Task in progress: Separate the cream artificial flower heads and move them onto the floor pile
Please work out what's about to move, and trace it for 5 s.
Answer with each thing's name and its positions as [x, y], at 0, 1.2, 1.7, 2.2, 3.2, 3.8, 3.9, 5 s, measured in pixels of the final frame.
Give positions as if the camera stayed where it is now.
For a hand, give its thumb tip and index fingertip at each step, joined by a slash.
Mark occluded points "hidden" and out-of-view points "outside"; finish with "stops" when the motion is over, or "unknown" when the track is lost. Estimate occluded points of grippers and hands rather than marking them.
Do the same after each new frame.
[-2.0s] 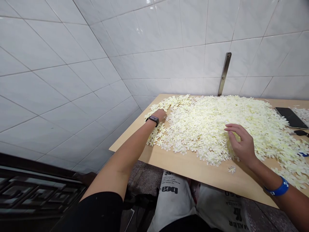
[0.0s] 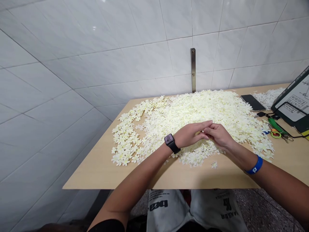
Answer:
left hand: [208, 138]/[214, 122] [203, 138]/[209, 127] [201, 134]/[204, 132] [200, 133]/[206, 122] [200, 134]/[208, 124] [206, 141]/[206, 128] [203, 137]/[209, 125] [202, 135]/[207, 130]
right hand: [202, 129]/[203, 133] [199, 131]/[199, 136] [200, 131]/[197, 136] [201, 130]/[198, 132] [199, 131]/[203, 137] [199, 132]/[197, 134] stops

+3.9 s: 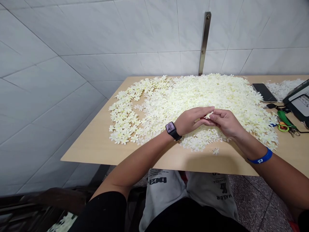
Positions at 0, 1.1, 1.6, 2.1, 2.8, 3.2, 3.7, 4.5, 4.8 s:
left hand: [209, 124]/[217, 110] [208, 121]/[214, 116] [204, 118]/[219, 107] [206, 120]/[214, 115] [211, 119]/[208, 107] [207, 113]/[204, 115] [214, 113]/[202, 124] [215, 116]/[205, 127] [211, 110]/[211, 109]
right hand: [207, 116]/[205, 117] [207, 118]/[203, 119] [206, 117]/[205, 116] [207, 117]/[204, 116] [206, 114]/[208, 106] [207, 115]/[208, 119] [212, 112]/[216, 124] [214, 111]/[217, 122] [215, 110]/[214, 117]

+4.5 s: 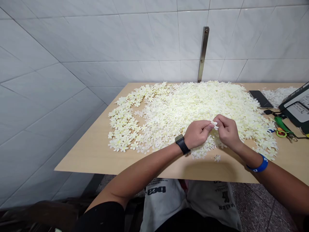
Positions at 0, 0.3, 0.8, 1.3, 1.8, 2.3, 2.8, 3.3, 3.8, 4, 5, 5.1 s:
cream artificial flower stack: [214, 124] [212, 117] [211, 117] [208, 119] stops
left hand: [215, 123]/[206, 134] [211, 117]/[211, 116] [208, 121]/[212, 115] [205, 118]/[207, 120] [204, 115]/[206, 111] [204, 114]/[203, 113] [205, 116]/[205, 119] [207, 118]/[207, 120] [208, 117]/[207, 116] [207, 118]/[207, 119] [207, 114]/[203, 118] [204, 112]/[201, 115]
right hand: [215, 118]/[218, 128] [215, 117]/[215, 124] [211, 119]/[212, 119] [206, 124]/[209, 122] stops

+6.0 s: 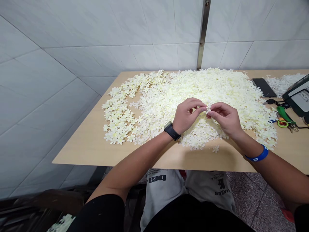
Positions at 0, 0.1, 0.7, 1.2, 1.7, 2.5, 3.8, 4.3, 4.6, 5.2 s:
left hand: [208, 108]/[206, 109] [208, 107]/[206, 109] [210, 108]/[205, 111] [204, 103]/[202, 104] [209, 107]/[206, 110] [208, 106]/[205, 107] [207, 107]/[205, 107] [198, 102]/[199, 103] [201, 99]/[190, 104] [204, 106]/[204, 105]

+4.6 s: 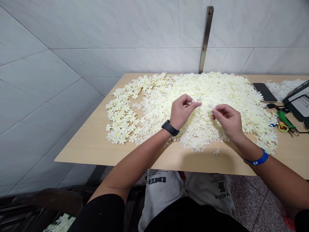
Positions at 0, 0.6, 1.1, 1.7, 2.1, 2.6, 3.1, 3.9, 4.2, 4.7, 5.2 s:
cream artificial flower stack: hidden hidden hidden hidden hidden hidden [197, 108] [208, 120] hidden hidden hidden
left hand: [203, 102]/[192, 106] [206, 109]/[206, 107] [202, 106]/[202, 106] [181, 92]/[183, 85] [135, 102]/[135, 102] [136, 98]/[136, 95] [196, 112]/[200, 102] [209, 122]/[213, 119] [210, 125]/[218, 122] [208, 126]/[218, 118] [213, 131]/[214, 116]
right hand: [212, 111]/[214, 112] [210, 113]/[213, 113] [213, 111]/[214, 112] [224, 108]/[234, 91] [220, 111]/[217, 105] [220, 111]/[215, 108] [215, 115]/[209, 115] [205, 124]/[203, 128] [210, 124]/[202, 128] [206, 124]/[204, 129] [204, 121]/[201, 126]

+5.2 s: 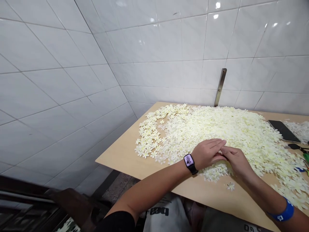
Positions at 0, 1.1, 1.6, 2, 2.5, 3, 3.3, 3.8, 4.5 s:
left hand: [228, 160]/[228, 145] [221, 155]/[228, 146] [221, 153]/[227, 145] [223, 154]/[228, 144] [223, 157]/[227, 146] [227, 161]/[227, 146] [223, 155]/[229, 150] [223, 159]/[222, 152] [224, 161]/[226, 148]
right hand: [218, 148]/[216, 152] [215, 155]/[212, 158] [220, 150]/[215, 156] [221, 151]/[212, 153] [221, 149]/[214, 156] [218, 150]/[214, 162] [220, 153]/[213, 157] [220, 149]/[215, 161] [217, 150]/[215, 163]

